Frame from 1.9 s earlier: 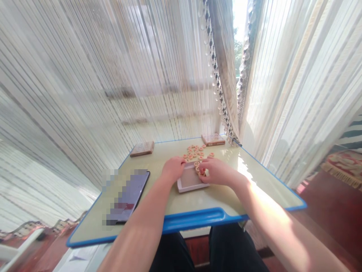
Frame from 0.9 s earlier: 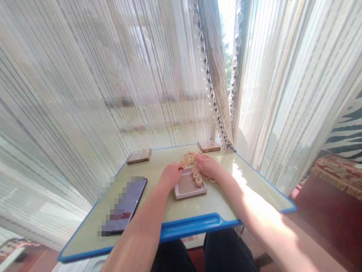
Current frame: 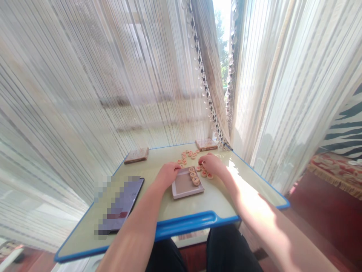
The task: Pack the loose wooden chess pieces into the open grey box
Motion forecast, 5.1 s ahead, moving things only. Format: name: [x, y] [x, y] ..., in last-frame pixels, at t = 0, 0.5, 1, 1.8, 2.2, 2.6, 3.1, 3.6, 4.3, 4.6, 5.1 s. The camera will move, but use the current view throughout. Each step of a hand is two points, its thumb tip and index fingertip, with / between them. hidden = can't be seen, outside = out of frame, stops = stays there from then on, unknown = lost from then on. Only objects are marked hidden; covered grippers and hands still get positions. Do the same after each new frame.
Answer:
round wooden chess piece: hidden hidden hidden [186, 188] [186, 189] [184, 188] [196, 182] [196, 182] [196, 182] [191, 184] [182, 186]
left hand: [178, 169]/[182, 170] [182, 168]/[181, 174] [182, 166]/[180, 174] [181, 169]/[178, 176] [180, 169]/[178, 175] [180, 168]/[178, 175] [177, 164]/[177, 169] [168, 166]/[174, 162] [169, 169]/[175, 165] [175, 166]/[180, 168] [177, 168]/[181, 170]
right hand: [205, 164]/[199, 164] [204, 163]/[200, 165] [202, 164]/[199, 164] [187, 192]/[185, 190] [188, 182]/[184, 185] [185, 194]/[185, 190] [201, 158]/[203, 161] [196, 160]/[186, 157] [197, 161]/[199, 161] [184, 183]/[188, 181] [185, 185]/[182, 187]

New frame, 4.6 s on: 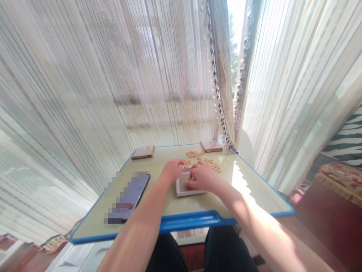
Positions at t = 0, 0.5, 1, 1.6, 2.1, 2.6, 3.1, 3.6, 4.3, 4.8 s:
round wooden chess piece: [195, 183] [186, 184] [193, 186] hidden hidden hidden hidden [204, 187] stops
right hand: [188, 181]/[192, 180] [189, 184]/[186, 185] [197, 183]/[189, 189] [201, 184]/[194, 190] [201, 183]/[197, 190] [201, 184]/[198, 190] [202, 184]/[199, 191] [202, 178]/[198, 182] [201, 182]/[198, 182] [214, 168]/[210, 165]

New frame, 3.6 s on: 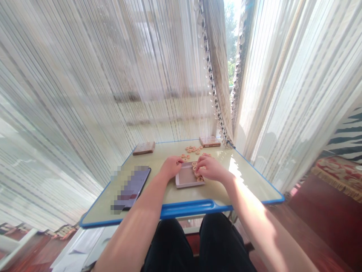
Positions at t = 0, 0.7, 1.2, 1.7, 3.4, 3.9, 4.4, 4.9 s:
left hand: [179, 164]/[184, 164] [180, 164]/[185, 164] [179, 164]/[184, 163] [178, 160]/[181, 159] [182, 155]/[186, 160] [183, 155]/[187, 162] unknown
right hand: [199, 170]/[196, 174] [198, 175]/[196, 175] [211, 161]/[208, 159] [210, 158]/[205, 156] [219, 158]/[217, 154] [214, 156]/[211, 155] [202, 156]/[198, 154] [203, 156]/[200, 157]

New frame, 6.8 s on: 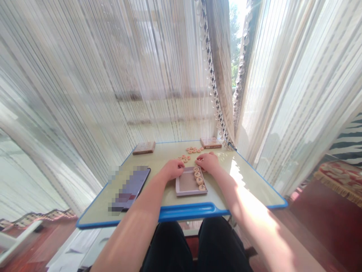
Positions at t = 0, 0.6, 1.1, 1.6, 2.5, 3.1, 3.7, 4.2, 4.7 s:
open grey box: [191, 181] [186, 178] stops
round wooden chess piece: [202, 187] [202, 187] [202, 187] [195, 174] [197, 176] stops
left hand: [180, 170]/[184, 170] [177, 167]/[181, 167] [175, 165]/[179, 164] [176, 166]/[179, 165] [176, 166]/[180, 165] [176, 166]/[180, 165] [177, 165]/[180, 164] [171, 155]/[173, 159] [167, 157]/[169, 156]
right hand: [197, 161]/[197, 160] [200, 161]/[198, 157] [201, 159]/[199, 155] [195, 178]/[191, 176] [196, 180]/[196, 179] [197, 181]/[192, 180] [197, 170]/[194, 170] [194, 150]/[192, 149] [192, 149]/[192, 150]

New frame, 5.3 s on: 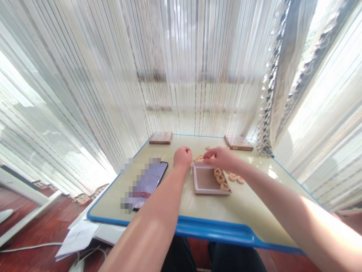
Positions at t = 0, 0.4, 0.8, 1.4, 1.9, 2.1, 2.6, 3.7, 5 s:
left hand: [188, 151]/[190, 152] [190, 153]/[192, 154] [191, 154]/[193, 156] [192, 153]/[194, 156] [203, 167]/[201, 167] [205, 170]/[202, 170] [210, 168]/[209, 168] [213, 170]/[208, 172] [215, 176]/[209, 178]
right hand: [205, 159]/[203, 158] [203, 168]/[201, 169] [203, 166]/[200, 165] [206, 174]/[201, 172] [219, 153]/[216, 156] [218, 154]/[217, 161] [213, 162]/[214, 165] [219, 163]/[215, 161] [218, 163]/[214, 159]

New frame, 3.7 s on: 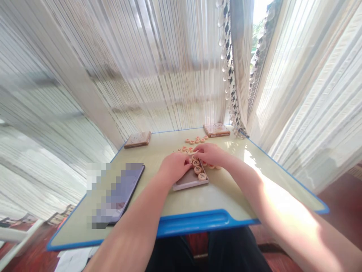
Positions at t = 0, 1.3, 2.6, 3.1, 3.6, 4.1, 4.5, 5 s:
left hand: [191, 165]/[188, 168] [193, 172]/[189, 174] [178, 155]/[180, 155] [179, 159]/[184, 160] [179, 161]/[186, 162] [173, 155]/[179, 153] [178, 150]/[181, 154] [176, 150]/[179, 155]
right hand: [197, 157]/[194, 156] [196, 157]/[193, 153] [214, 147]/[213, 146] [217, 149]/[215, 147] [211, 154]/[210, 152] [203, 149]/[192, 147] [205, 154]/[191, 152] [201, 153]/[197, 152]

